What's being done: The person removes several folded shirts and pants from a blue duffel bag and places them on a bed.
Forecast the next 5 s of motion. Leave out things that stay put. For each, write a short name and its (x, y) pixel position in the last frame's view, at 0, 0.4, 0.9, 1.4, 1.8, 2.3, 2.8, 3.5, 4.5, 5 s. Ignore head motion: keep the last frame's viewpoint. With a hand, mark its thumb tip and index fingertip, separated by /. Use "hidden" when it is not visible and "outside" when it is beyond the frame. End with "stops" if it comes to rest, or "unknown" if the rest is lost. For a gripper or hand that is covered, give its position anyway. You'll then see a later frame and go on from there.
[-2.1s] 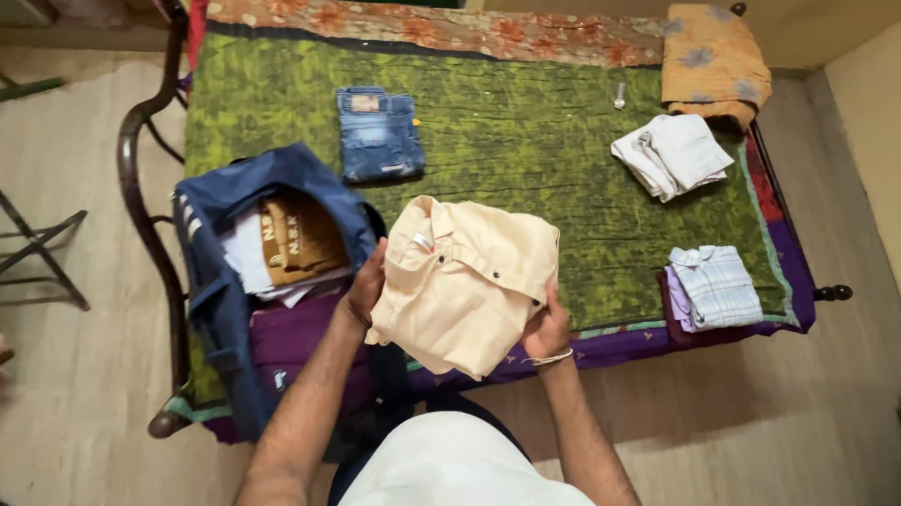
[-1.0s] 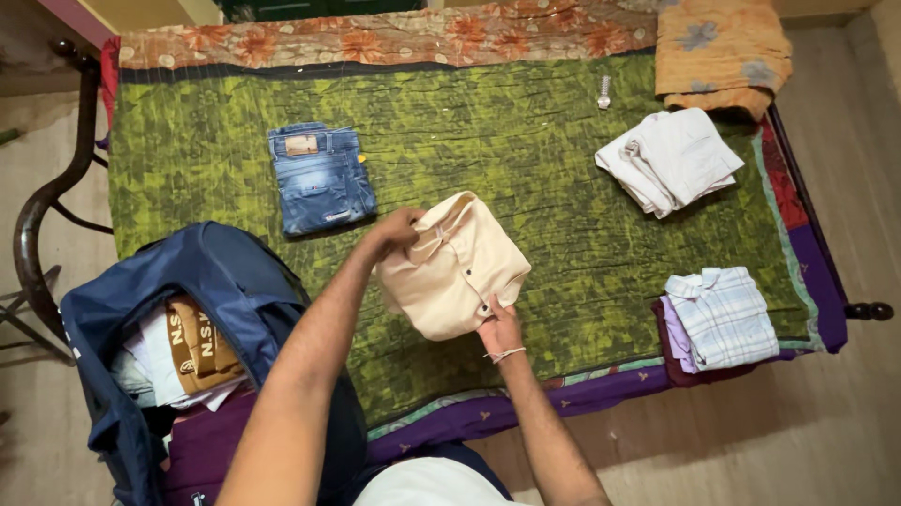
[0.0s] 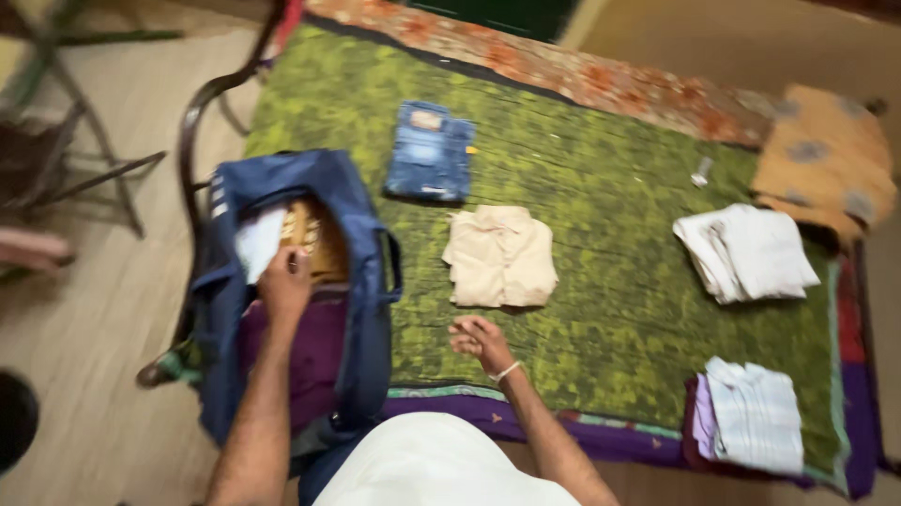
purple folded shirt: (303, 358) (303, 358) (307, 361) (310, 358) (317, 360) (300, 364) (292, 378) (337, 363) (469, 316) (493, 337)
left hand: (302, 251)/(300, 251) (292, 323)/(284, 301) (265, 322)/(251, 313) (279, 337)/(268, 315) (256, 380)/(254, 363) (230, 347)/(221, 315) (243, 375)/(252, 333) (238, 369)/(247, 366) (382, 360)/(406, 344) (468, 353)/(473, 335)
right hand: (465, 322)/(456, 319) (297, 356)/(296, 327) (340, 326)/(364, 309) (334, 347)/(343, 304) (336, 343)/(367, 295) (310, 376)/(303, 347) (277, 407)/(256, 397) (324, 329)/(306, 331) (451, 346)/(423, 321) (551, 370)/(543, 340)

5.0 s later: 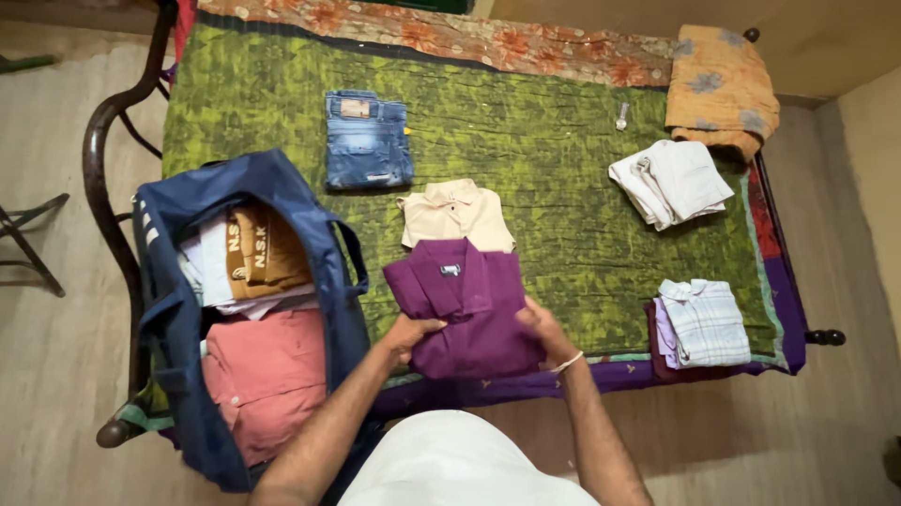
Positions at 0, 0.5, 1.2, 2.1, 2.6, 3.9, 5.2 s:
purple folded shirt: (462, 309) (473, 249) (457, 215) stops
salmon pink folded shirt: (268, 379) (268, 379) (268, 379) (275, 362) (284, 354) (245, 374) (333, 331)
left hand: (442, 324)/(443, 306) (469, 253)/(450, 231) (418, 322)/(430, 311) (202, 362)/(183, 344) (222, 366)/(201, 347) (217, 377)/(158, 361) (325, 364)/(310, 312)
right hand: (522, 316)/(509, 292) (524, 249)/(537, 222) (478, 290)/(471, 276) (305, 325)/(327, 289) (314, 327)/(330, 290) (190, 386)/(180, 385) (310, 364)/(293, 324)

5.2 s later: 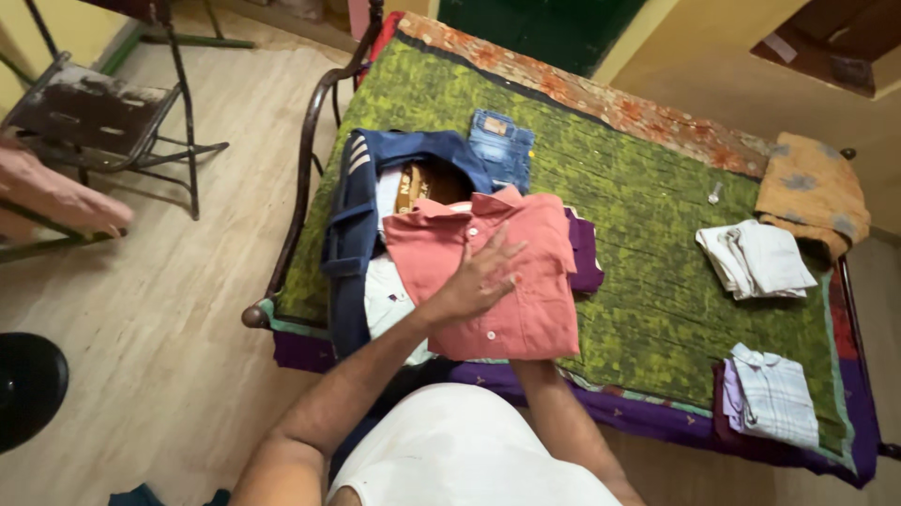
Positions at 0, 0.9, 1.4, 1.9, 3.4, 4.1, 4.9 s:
salmon pink folded shirt: (490, 277) (564, 327) (575, 296) (557, 254) stops
left hand: (521, 279)/(520, 236) (549, 298)/(557, 301) (574, 268)/(575, 271) (561, 236)/(554, 223) (365, 294)/(334, 264) (366, 289)/(340, 263) (398, 303)/(397, 284)
right hand: (515, 273)/(498, 244) (638, 326)/(633, 311) (645, 305)/(645, 292) (614, 296)/(613, 293) (428, 273)/(443, 277) (426, 266)/(446, 250) (433, 186)/(441, 180)

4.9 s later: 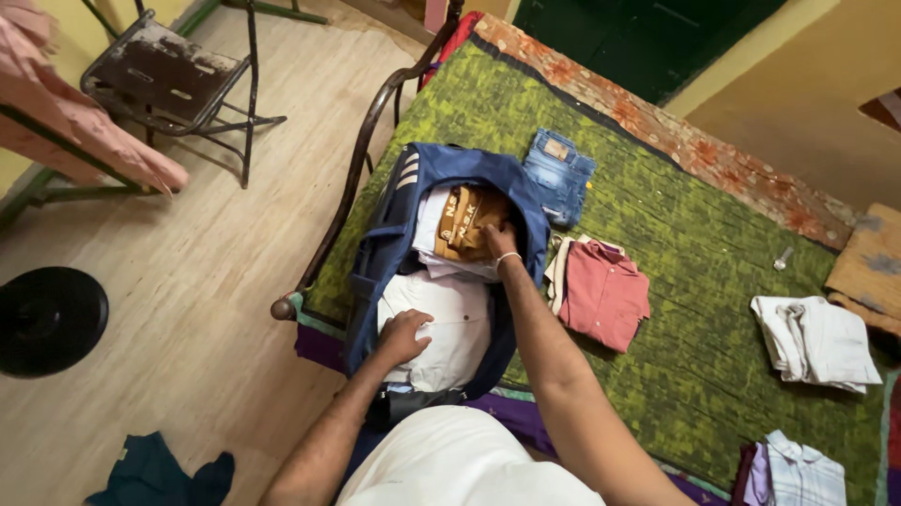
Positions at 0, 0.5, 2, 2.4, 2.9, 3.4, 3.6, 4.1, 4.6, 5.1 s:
mustard brown N.S.K underwear: (472, 225) (554, 287) (542, 191) stops
white folded cloth: (428, 225) (428, 225) (428, 225) (430, 233) (439, 225) (437, 225) (438, 222) (434, 257) (502, 240) (628, 286)
left hand: (428, 341)/(430, 320) (461, 350)/(449, 311) (451, 302)/(441, 289) (366, 243)/(369, 238) (369, 243)/(369, 234) (369, 249)/(372, 239) (389, 256)/(390, 252) (411, 260)/(420, 252) (519, 297)/(519, 273) (578, 328)/(578, 298)
right hand: (483, 221)/(492, 214) (608, 311)/(617, 280) (508, 269)/(506, 259) (442, 280)/(450, 247) (460, 261)/(455, 240) (464, 245)/(463, 230) (463, 243)/(465, 229) (451, 317)/(448, 304) (546, 274)/(517, 245) (663, 280)/(647, 257)

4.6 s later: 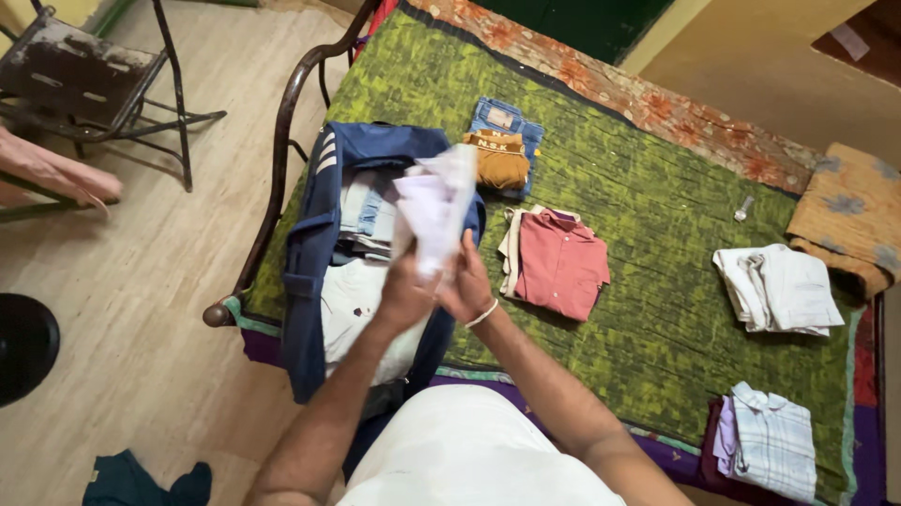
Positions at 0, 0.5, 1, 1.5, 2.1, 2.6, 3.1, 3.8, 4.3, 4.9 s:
white folded cloth: (438, 211) (575, 244) (604, 200) (503, 157) (488, 150) stops
pale washed folded jeans: (367, 208) (367, 208) (367, 208) (367, 208) (367, 208) (375, 208) (378, 211) (383, 203) (388, 209) (525, 243)
left hand: (442, 266)/(442, 242) (508, 290)/(507, 260) (487, 291)/(499, 265) (492, 283)/(496, 261) (328, 242)/(324, 233) (276, 238)/(283, 226) (315, 241)/(326, 233) (376, 251)/(356, 212) (347, 241)/(332, 212) (495, 316)/(538, 301)
right hand: (470, 239)/(441, 213) (594, 233)/(581, 212) (612, 176)/(622, 166) (486, 179)/(499, 163) (383, 245)/(386, 225) (417, 248)/(429, 231) (405, 221)/(418, 235) (374, 221)/(391, 202) (435, 236)/(435, 221) (526, 256)/(504, 239)

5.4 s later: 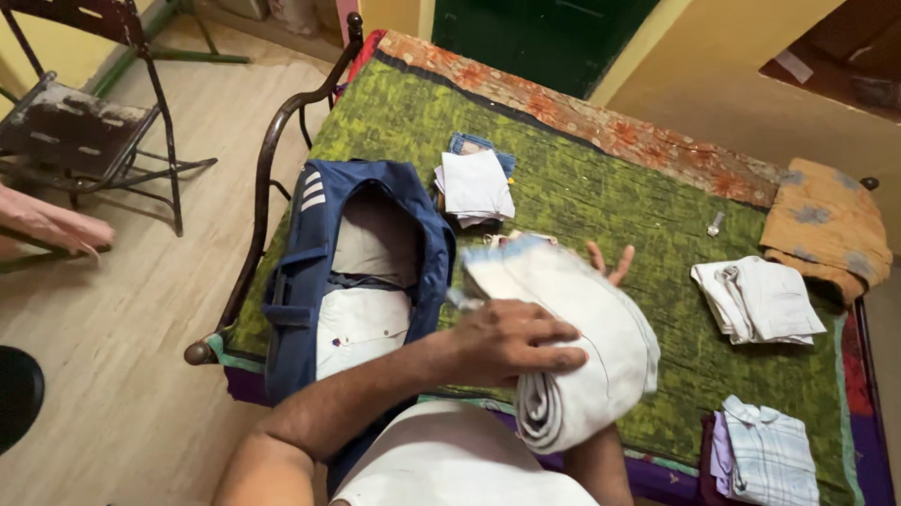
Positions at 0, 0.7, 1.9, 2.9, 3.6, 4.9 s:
pale washed folded jeans: (570, 337) (543, 355) (485, 180) stops
beige folded trousers: (374, 242) (374, 242) (374, 242) (374, 242) (374, 243) (392, 279)
left hand: (547, 371)/(580, 358) (524, 329)/(524, 312) (376, 260)/(374, 253) (307, 269)/(289, 245) (303, 265)/(287, 246) (357, 278)/(353, 274)
right hand: (602, 299)/(584, 269) (590, 353)/(581, 347) (537, 261)/(539, 256) (378, 253)/(397, 253) (382, 246)/(396, 241) (404, 299)/(393, 273)

